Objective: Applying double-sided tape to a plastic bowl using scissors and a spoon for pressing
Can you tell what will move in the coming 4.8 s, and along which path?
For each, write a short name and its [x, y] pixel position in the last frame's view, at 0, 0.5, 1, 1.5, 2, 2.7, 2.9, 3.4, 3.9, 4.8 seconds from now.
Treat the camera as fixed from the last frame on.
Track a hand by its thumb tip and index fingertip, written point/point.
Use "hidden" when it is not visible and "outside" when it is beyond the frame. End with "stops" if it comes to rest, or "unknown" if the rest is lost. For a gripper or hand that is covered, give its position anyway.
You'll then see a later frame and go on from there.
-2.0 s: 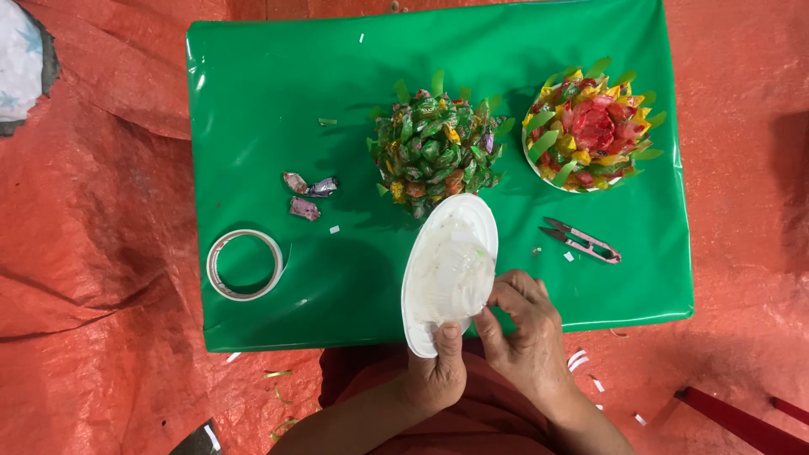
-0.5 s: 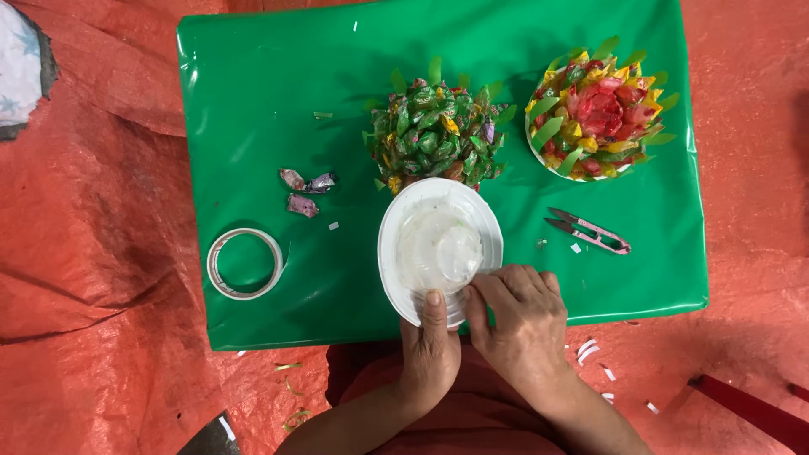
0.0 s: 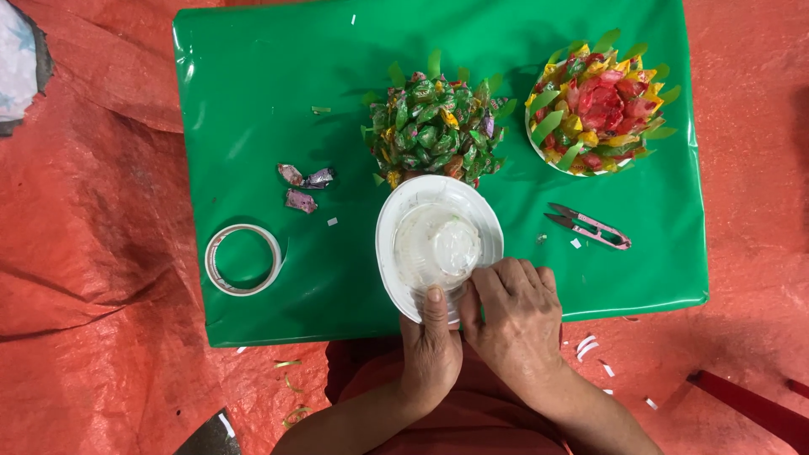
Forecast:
white plastic plate with clear bowl attached: [440, 250] [441, 247] [442, 249] [435, 260] [456, 283] [435, 254] [438, 257] [436, 248] [442, 265] [445, 247]
left hand: [435, 292]/[428, 252] [437, 292]/[434, 250] [442, 297]/[433, 253] [448, 314]/[419, 270] [462, 332]/[427, 276] [446, 308]/[417, 262] [451, 311]/[417, 266] [441, 303]/[418, 262] [451, 313]/[435, 272] [430, 289]/[421, 249]
right hand: [472, 279]/[481, 294] [474, 282]/[478, 281] [486, 277]/[484, 277] [467, 292]/[464, 284] [478, 284]/[463, 292] [470, 284]/[477, 296] [472, 284]/[479, 293] [482, 278]/[478, 274] [468, 291]/[463, 289] [504, 291]/[491, 286]

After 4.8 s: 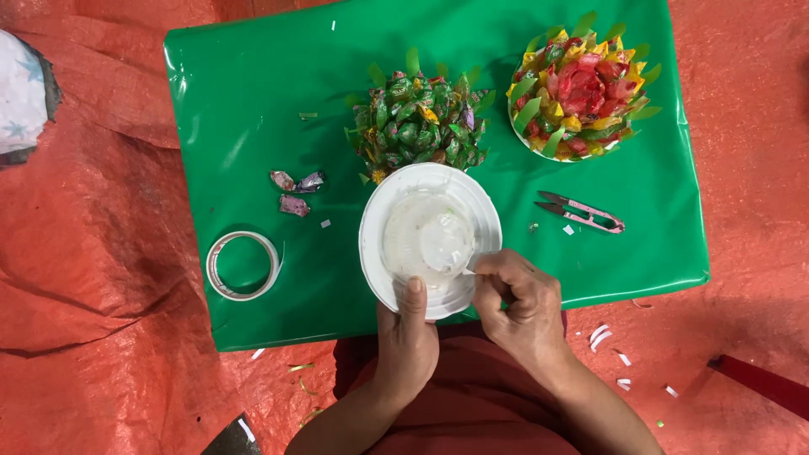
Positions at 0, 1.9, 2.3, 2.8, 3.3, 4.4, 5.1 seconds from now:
white plastic plate with clear bowl attached: [430, 241] [393, 262] [393, 262] [381, 264] [384, 270] [381, 270] [333, 264]
roll of white double-sided tape: [243, 265] [243, 265] [243, 265] [243, 265] [243, 265] [232, 348] [308, 359]
left hand: [415, 283]/[408, 244] [345, 256]/[326, 229] [402, 288]/[373, 244] [381, 303]/[380, 249] [389, 305]/[364, 250] [248, 364]/[244, 365] [340, 384]/[327, 382]
right hand: [490, 281]/[476, 276] [700, 337]/[701, 340] [571, 308]/[562, 301] [454, 288]/[438, 271] [440, 287]/[430, 269] [443, 290]/[425, 283] [379, 323]/[368, 311]

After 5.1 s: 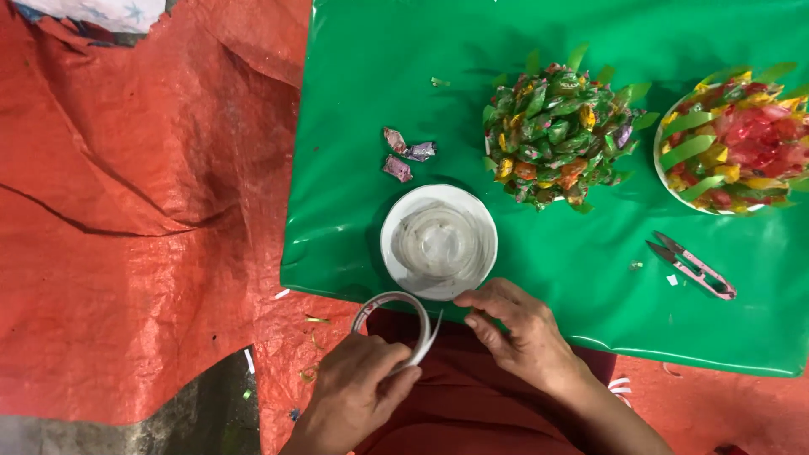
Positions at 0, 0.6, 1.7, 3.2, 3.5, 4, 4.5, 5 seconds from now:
roll of white double-sided tape: [392, 330] [397, 342] [382, 340] [391, 338] [387, 339] [385, 335] [378, 336] [370, 328]
left hand: [417, 364]/[406, 359] [423, 379]/[412, 370] [411, 356]/[408, 329] [432, 362]/[429, 334] [422, 362]/[421, 336] [405, 353]/[407, 329] [398, 342]/[400, 322] [389, 331]/[391, 311]
right hand: [470, 317]/[460, 302] [464, 329]/[453, 316] [489, 238]/[491, 244] [482, 224]/[477, 226] [473, 223]/[479, 228] [454, 274]/[461, 231] [446, 286]/[451, 237] [465, 294]/[467, 261]

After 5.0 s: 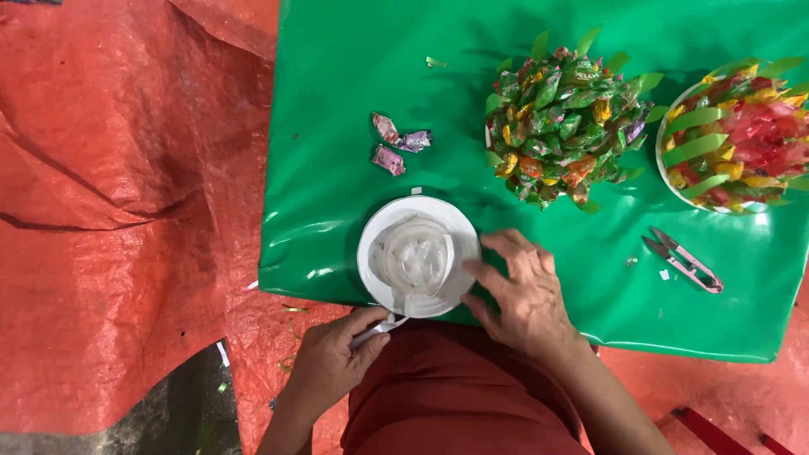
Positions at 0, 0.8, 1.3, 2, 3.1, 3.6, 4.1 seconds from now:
white plastic plate with clear bowl attached: [418, 255] [418, 255] [418, 255] [418, 255] [418, 255] [418, 255] [435, 263]
roll of white double-sided tape: [364, 332] [352, 325] [350, 320] [348, 321] [347, 322] [291, 181] [300, 175]
pink thread snip scissors: [684, 260] [684, 260] [677, 301] hidden [416, 323] [602, 297] [661, 272]
left hand: [385, 335]/[385, 313] [380, 320]/[379, 318] [381, 315]/[380, 319] [374, 314]/[377, 318] [369, 320]/[372, 327] [334, 199]/[321, 176] [472, 322]/[434, 242]
right hand: [463, 294]/[468, 260] [634, 280]/[628, 266] [678, 313]/[664, 293] [433, 340]/[455, 335] [419, 325]/[436, 330] [585, 295]/[593, 277] [497, 300]/[504, 272]

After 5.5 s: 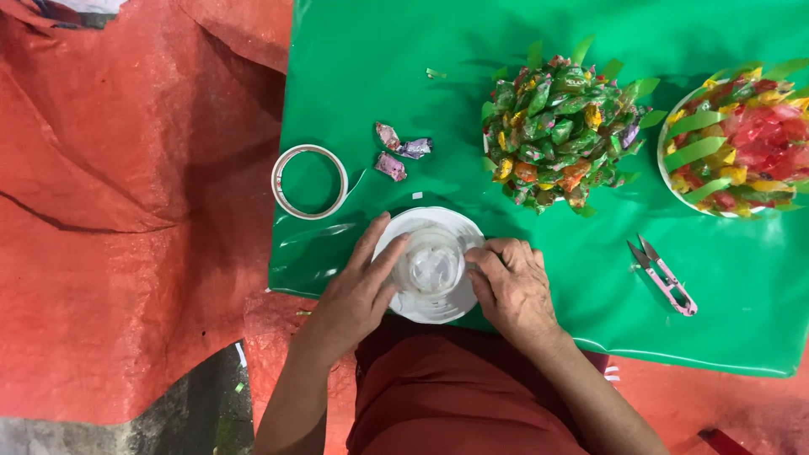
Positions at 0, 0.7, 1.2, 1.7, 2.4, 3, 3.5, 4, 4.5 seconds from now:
left hand: [403, 285]/[412, 235] [417, 292]/[408, 224] [393, 284]/[394, 220] [435, 292]/[417, 226] [431, 304]/[425, 220] [437, 296]/[419, 207] [430, 292]/[420, 205] stops
right hand: [471, 271]/[468, 257] [471, 269]/[468, 255] [471, 266]/[468, 260] [464, 305]/[470, 284] [464, 277]/[465, 254] [446, 289]/[448, 224] [458, 265]/[459, 205] [471, 306]/[471, 270] [444, 297]/[460, 250]

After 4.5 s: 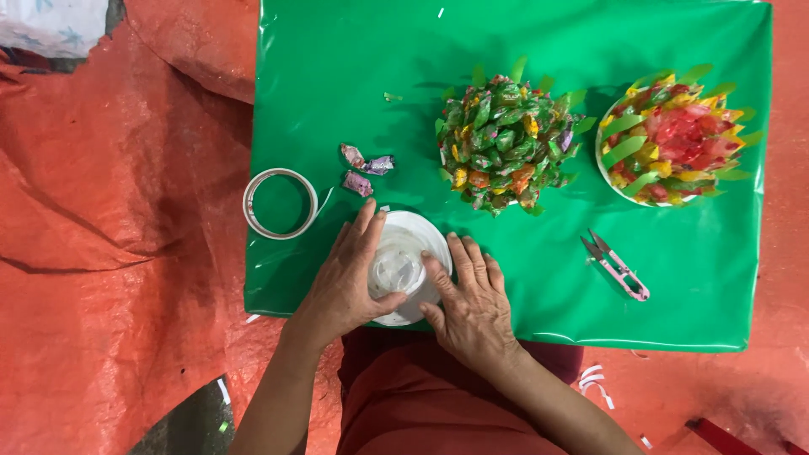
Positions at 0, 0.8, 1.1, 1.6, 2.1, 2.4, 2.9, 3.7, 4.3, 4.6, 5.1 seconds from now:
white plastic plate with clear bowl attached: [398, 268] [433, 267] [448, 270] [449, 268] [453, 267] [449, 268] [448, 263] [450, 261] [446, 260] stops
left hand: [403, 296]/[384, 213] [441, 295]/[413, 221] [454, 297]/[430, 225] [454, 294]/[427, 219] [453, 295]/[426, 217] [451, 296]/[426, 216] [452, 290]/[428, 215] [458, 308]/[425, 225] [448, 294]/[434, 219] [422, 286]/[429, 221] [416, 287]/[426, 220]
right hand: [417, 303]/[428, 256] [457, 305]/[468, 265] [469, 305]/[479, 263] [459, 303]/[476, 256] [464, 301]/[481, 252] [474, 309]/[493, 255] [466, 315]/[477, 275] [496, 300]/[503, 265] [468, 275]/[469, 250] stops

